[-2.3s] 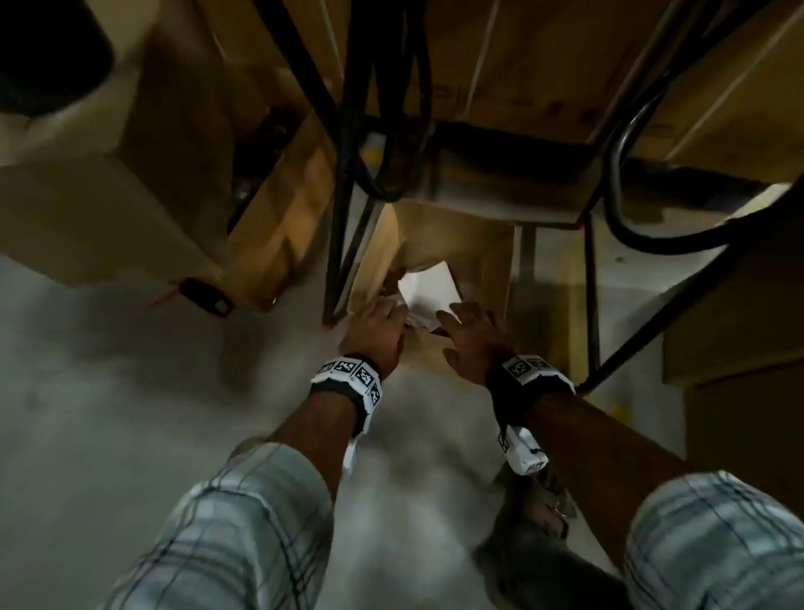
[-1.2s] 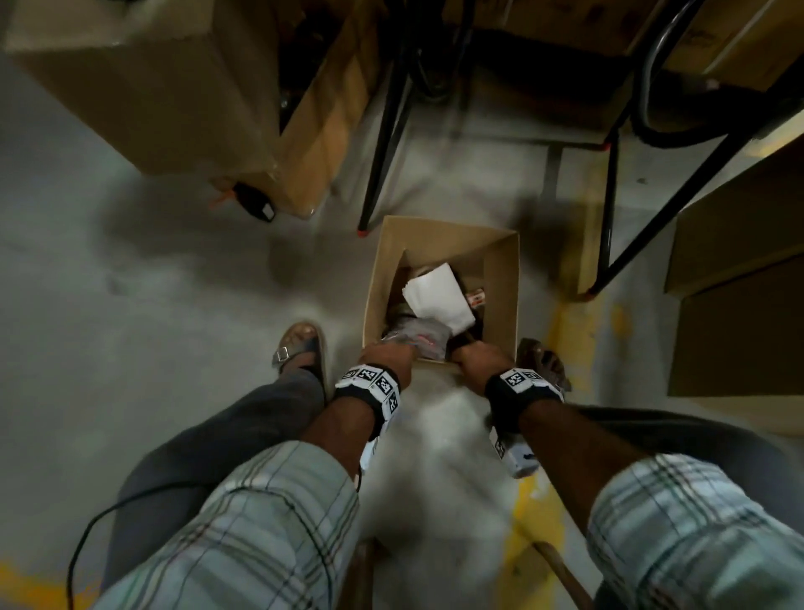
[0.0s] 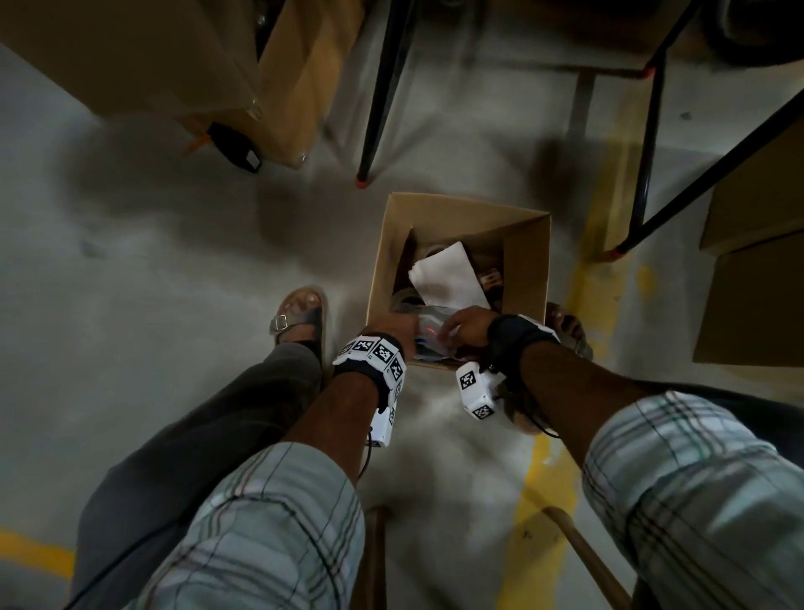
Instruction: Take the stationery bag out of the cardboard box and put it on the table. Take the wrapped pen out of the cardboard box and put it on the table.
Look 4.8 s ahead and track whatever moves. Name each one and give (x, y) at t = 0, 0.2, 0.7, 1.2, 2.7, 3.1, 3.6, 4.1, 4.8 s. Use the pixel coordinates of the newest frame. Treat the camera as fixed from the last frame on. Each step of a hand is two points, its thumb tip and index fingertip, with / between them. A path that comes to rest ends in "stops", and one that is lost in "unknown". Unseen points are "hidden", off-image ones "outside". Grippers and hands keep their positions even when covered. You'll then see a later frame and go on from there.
colorful clear stationery bag: (427, 330) (435, 327) (449, 314) (486, 210) outside outside outside hidden hidden
left hand: (424, 341)/(417, 330) (439, 354)/(426, 324) (426, 308)/(429, 304) (505, 133)/(499, 134) unknown
right hand: (445, 340)/(443, 334) (451, 325)/(454, 323) (474, 288)/(474, 297) (572, 174)/(567, 169) unknown

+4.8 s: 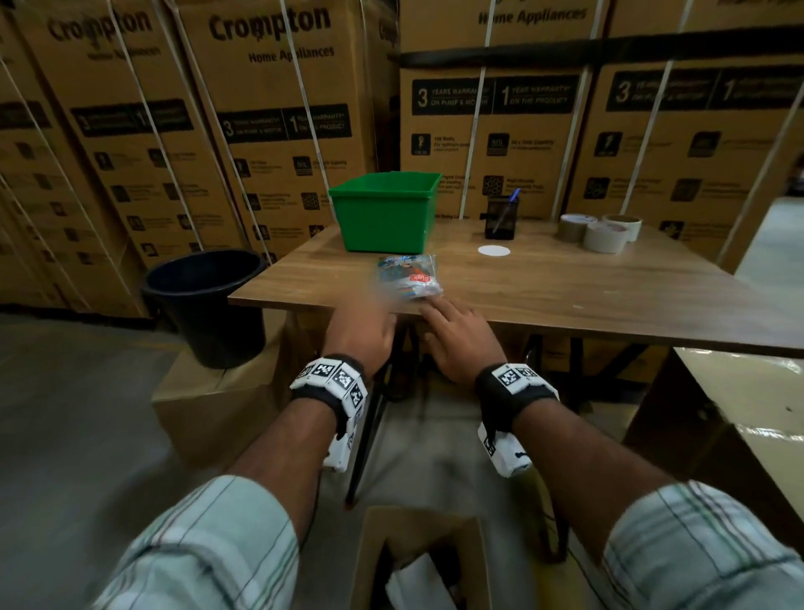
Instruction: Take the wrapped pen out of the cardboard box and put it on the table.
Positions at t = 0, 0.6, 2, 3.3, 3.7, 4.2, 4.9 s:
wrapped pen packet: hidden hidden hidden (468, 387) (513, 268) (466, 285) (463, 280)
left hand: (393, 314)/(390, 295) (394, 533)/(392, 531) (382, 574)/(381, 578) (480, 351)/(472, 349) (444, 275)/(435, 258) (444, 294)/(442, 283) (453, 304)/(449, 294)
right hand: (429, 341)/(422, 312) (432, 569)/(431, 565) outside (494, 352)/(492, 348) (542, 241)/(530, 237) (484, 293)/(475, 283) (478, 307)/(462, 299)

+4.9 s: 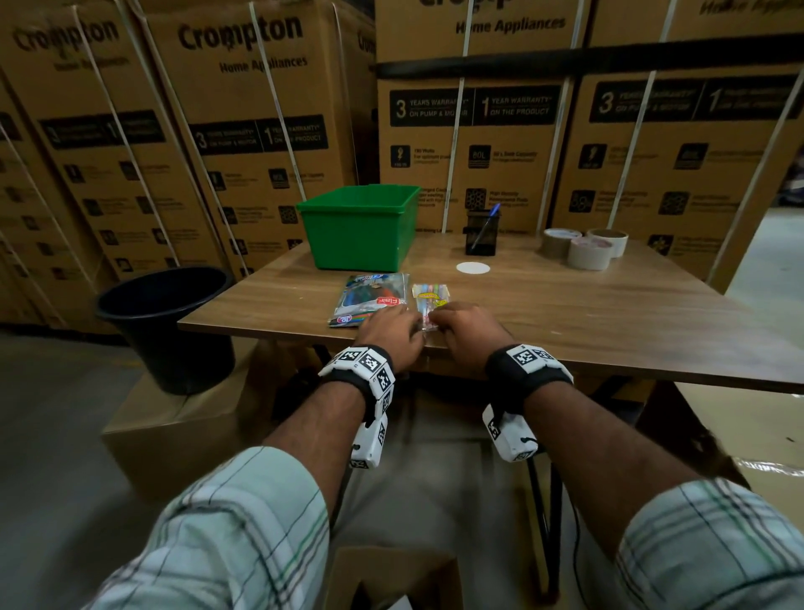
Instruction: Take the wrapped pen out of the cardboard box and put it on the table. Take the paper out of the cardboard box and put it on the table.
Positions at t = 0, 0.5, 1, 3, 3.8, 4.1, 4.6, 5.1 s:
stack of white paper: (401, 604) (401, 604) (401, 604) outside (400, 432) (423, 331) (444, 343) (487, 324)
left hand: (420, 330)/(417, 319) (418, 328)/(415, 305) (374, 461)/(376, 453) outside (381, 491)/(355, 478) (410, 387)/(407, 387) (424, 377)/(434, 377) (473, 353)/(481, 365)
right hand: (446, 333)/(431, 324) (455, 340)/(437, 309) (411, 493)/(414, 487) outside/(412, 601) (454, 459)/(445, 445) (472, 380)/(468, 354) (487, 398)/(478, 334) (493, 401)/(487, 359)

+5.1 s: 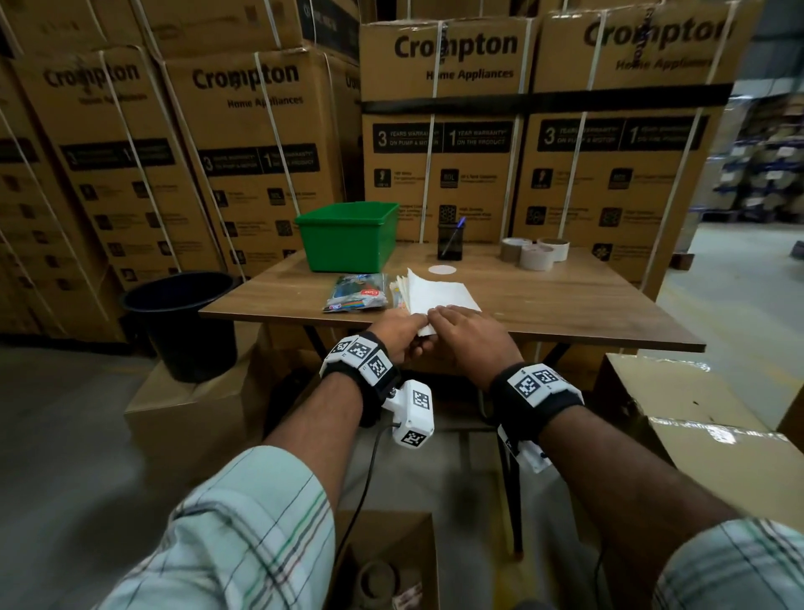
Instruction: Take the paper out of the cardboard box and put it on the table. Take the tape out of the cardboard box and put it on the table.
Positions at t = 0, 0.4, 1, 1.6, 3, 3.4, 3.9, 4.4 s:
stack of white paper: (438, 299) (466, 289) (465, 290) (454, 298) stops
left hand: (428, 318)/(432, 325) (437, 294)/(436, 315) (427, 309)/(424, 312) (424, 320)/(421, 312) (354, 453)/(359, 457) (356, 503)/(360, 510) (366, 561)/(362, 568) (359, 586)/(356, 591)
right hand: (441, 351)/(437, 322) (470, 311)/(460, 281) (464, 306)/(458, 297) (444, 317)/(447, 311) (395, 493)/(397, 499) (387, 548)/(392, 555) (361, 577)/(363, 570) (370, 593)/(375, 585)

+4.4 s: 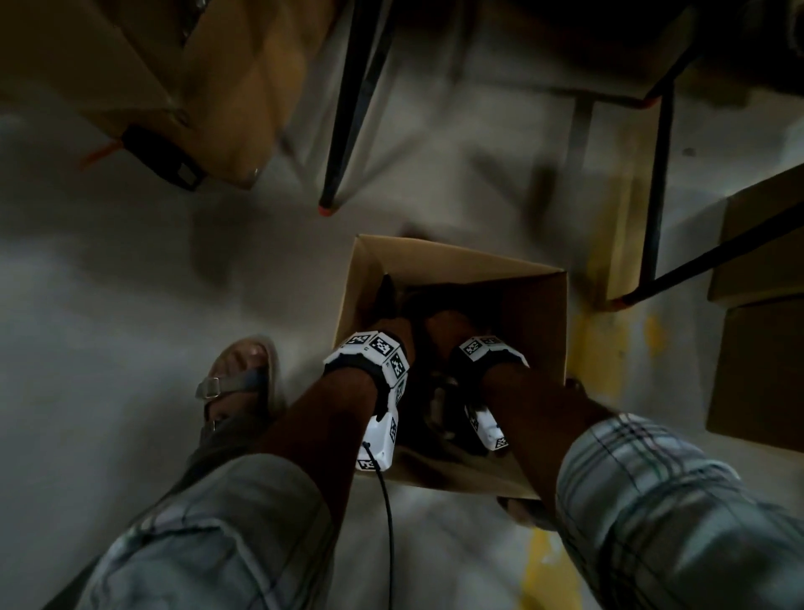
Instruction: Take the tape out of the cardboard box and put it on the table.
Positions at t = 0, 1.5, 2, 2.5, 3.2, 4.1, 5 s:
tape roll with brown core: hidden (419, 286) (402, 302) (408, 303) hidden hidden hidden
tape roll with white core: (389, 398) (389, 398) (399, 396) (409, 395) outside hidden hidden
left hand: (405, 340)/(398, 337) (418, 309)/(426, 272) (404, 321)/(405, 299) (408, 326)/(409, 301) unknown
right hand: (417, 336)/(420, 319) (433, 363)/(429, 345) unknown

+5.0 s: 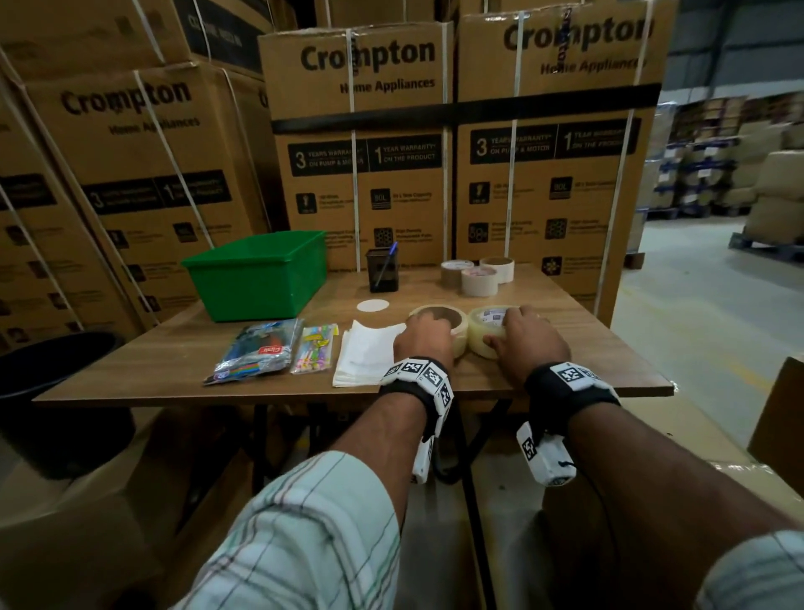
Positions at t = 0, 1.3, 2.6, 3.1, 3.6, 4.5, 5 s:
pale tape roll: hidden hidden hidden hidden hidden outside (362, 500)
left hand: (443, 341)/(441, 331) (400, 388)/(408, 388) outside outside outside (243, 609)/(259, 598) (313, 464)/(334, 466)
right hand: (487, 335)/(508, 320) (457, 409)/(448, 392) outside unknown

